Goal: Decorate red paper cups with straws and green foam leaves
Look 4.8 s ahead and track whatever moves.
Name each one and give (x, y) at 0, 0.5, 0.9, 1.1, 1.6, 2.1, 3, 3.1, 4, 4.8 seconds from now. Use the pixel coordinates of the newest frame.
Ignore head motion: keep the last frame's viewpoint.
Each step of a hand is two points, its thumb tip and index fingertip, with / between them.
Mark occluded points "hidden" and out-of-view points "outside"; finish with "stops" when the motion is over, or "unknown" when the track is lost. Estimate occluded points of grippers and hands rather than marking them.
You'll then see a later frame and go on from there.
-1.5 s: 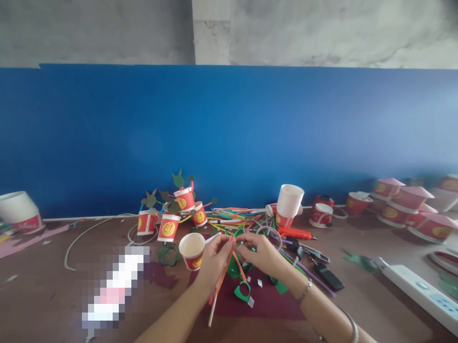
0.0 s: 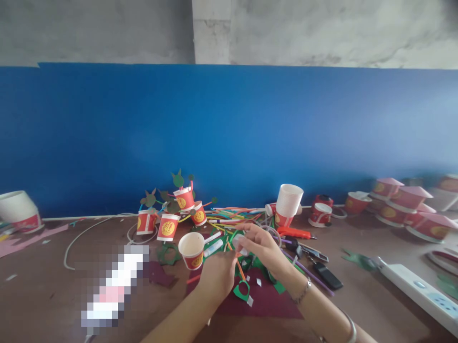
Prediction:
bunch of pink and orange straws: (198, 278) (227, 250) (227, 247) (227, 248) (226, 251) (220, 266) (230, 253) (230, 253) (229, 254) (222, 259)
small clear tape roll: (238, 242) (238, 244) (237, 246) (238, 246) (239, 247) (238, 245) (236, 246) (236, 247) (234, 245) (242, 252)
left hand: (231, 258)/(236, 257) (230, 247)/(230, 261) (230, 241)/(227, 256) (231, 239)/(228, 255) (231, 240)/(229, 252) (232, 238)/(229, 251) (247, 251)/(232, 253) (248, 253)/(232, 255) (244, 256)/(236, 264) (231, 242)/(226, 261)
right hand: (238, 236)/(235, 229) (235, 247)/(231, 239) (240, 249)/(232, 239) (242, 250)/(232, 239) (242, 250)/(233, 240) (241, 250)/(232, 234) (245, 256)/(230, 239) (246, 254)/(230, 240) (240, 242)/(232, 232) (236, 241)/(234, 239)

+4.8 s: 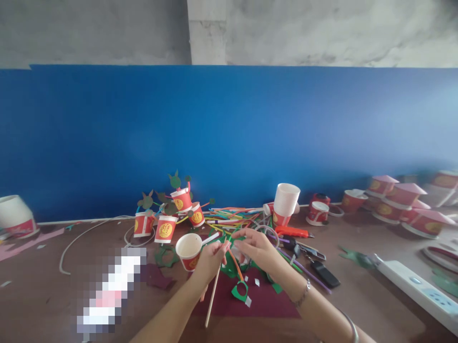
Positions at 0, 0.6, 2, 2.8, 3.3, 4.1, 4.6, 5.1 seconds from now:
bunch of pink and orange straws: (220, 259) (217, 262) (225, 250) hidden hidden (238, 281) stops
small clear tape roll: (240, 252) (244, 256) (236, 261) (233, 261) (234, 260) (234, 242) (227, 243) (229, 240)
black-handled scissors: hidden hidden (274, 247) (259, 252) (259, 251) (253, 246) (251, 251) (252, 250)
left hand: (229, 242)/(224, 261) (230, 239)/(226, 251) (228, 248)/(233, 248) (228, 245)/(234, 247) (229, 245)/(235, 245) (238, 247)/(235, 248) (237, 254)/(233, 256) (235, 252)/(233, 253)
right hand: (233, 241)/(231, 239) (242, 248)/(239, 245) (281, 259)/(282, 262) (275, 262)/(258, 256) (267, 261)/(255, 256) (251, 253)/(246, 246) (244, 257)/(241, 252) (245, 256)/(240, 250)

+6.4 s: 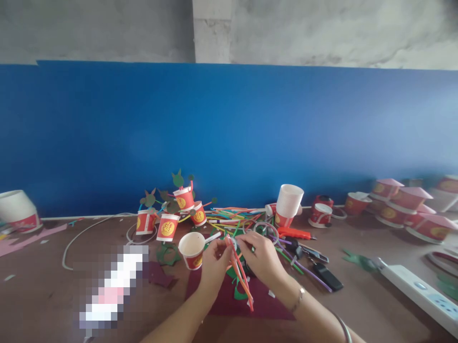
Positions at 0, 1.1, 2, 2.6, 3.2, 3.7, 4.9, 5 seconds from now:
bunch of pink and orange straws: (240, 272) (244, 269) (241, 257) (234, 256) (230, 248) (234, 251) (237, 254) (237, 254)
left hand: (235, 244)/(231, 249) (238, 249)/(238, 246) (228, 240)/(236, 245) (229, 239)/(231, 252) (227, 238)/(230, 251) (236, 244)/(239, 259) (240, 251)/(244, 263) (241, 252)/(246, 263)
right hand: (241, 240)/(234, 244) (240, 234)/(240, 242) (237, 238)/(234, 246) (232, 259)/(223, 239) (243, 235)/(241, 238) (234, 244)/(236, 257) stops

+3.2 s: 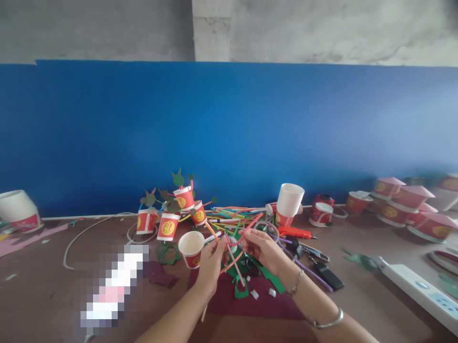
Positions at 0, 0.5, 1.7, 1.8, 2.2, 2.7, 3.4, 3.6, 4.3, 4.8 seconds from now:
bunch of pink and orange straws: (230, 248) (234, 251) (238, 253) (238, 253) (236, 257) (238, 261) (247, 271) (248, 271) (243, 261) (253, 239)
left hand: (227, 238)/(230, 250) (237, 244)/(239, 259) (241, 251)/(245, 262) (241, 251)/(246, 263) (243, 255)/(248, 265) (248, 260)/(253, 269) (258, 273)/(255, 287) (258, 275)/(254, 289) (254, 271)/(252, 282) (218, 235)/(211, 224)
right hand: (244, 234)/(242, 238) (234, 244)/(237, 256) (234, 245)/(239, 256) (233, 244)/(238, 255) (233, 241)/(239, 256) (227, 257)/(226, 268) (236, 240)/(245, 257) (234, 239)/(245, 258) (235, 258)/(237, 260) (249, 228)/(249, 233)

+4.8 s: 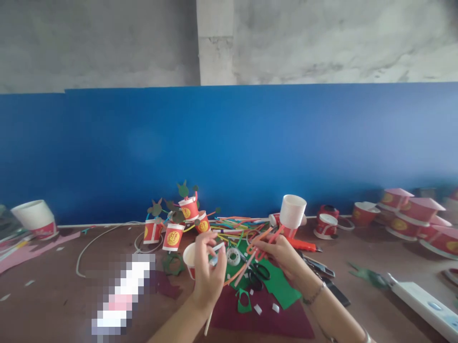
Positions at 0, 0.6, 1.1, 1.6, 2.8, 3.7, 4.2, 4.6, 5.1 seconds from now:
red paper cup: (190, 260) (202, 252) (223, 256) (225, 259) (220, 258) (225, 262) (225, 263) (222, 265) (222, 266)
bunch of pink and orange straws: (255, 252) (255, 226) (239, 250) (238, 251) (233, 254) (238, 264) (238, 265) (232, 267) (231, 268)
left hand: (221, 247)/(215, 236) (211, 254)/(199, 241) (232, 267)/(224, 243) (234, 271)/(225, 244) (232, 270)/(225, 246) (239, 279)/(231, 248) (240, 283)/(233, 247) (247, 286)/(236, 255) (245, 289)/(234, 261)
right hand: (251, 241)/(251, 245) (243, 219)/(240, 222) (229, 247)/(224, 253) (228, 249)/(221, 255) (222, 256)/(219, 259) (237, 261)/(237, 276) (233, 260)/(231, 273) (230, 262)/(226, 271) (226, 263)/(224, 274)

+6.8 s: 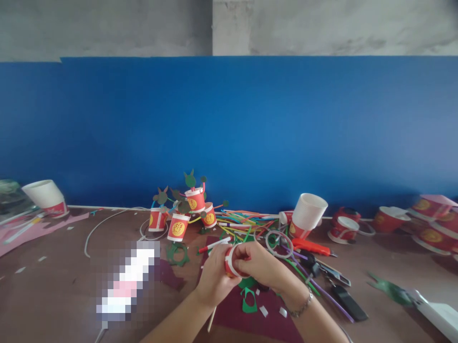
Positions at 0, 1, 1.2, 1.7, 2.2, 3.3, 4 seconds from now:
red paper cup: (232, 262) (231, 249) (229, 246) (224, 241) (224, 238) (211, 235) (228, 245)
bunch of pink and orange straws: (239, 257) (243, 252) (239, 249) (225, 229) (224, 227) (205, 219) (232, 236)
left hand: (236, 272)/(236, 249) (228, 257)/(228, 236) (229, 256)/(223, 233) (220, 250)/(214, 229) (219, 252)/(212, 232) (219, 242)/(207, 230) (225, 254)/(221, 233)
right hand: (240, 268)/(236, 273) (241, 254)/(236, 262) (239, 253)/(228, 250) (232, 257)/(236, 272) (232, 251)/(224, 261) (234, 251)/(233, 265) (239, 250)/(238, 259)

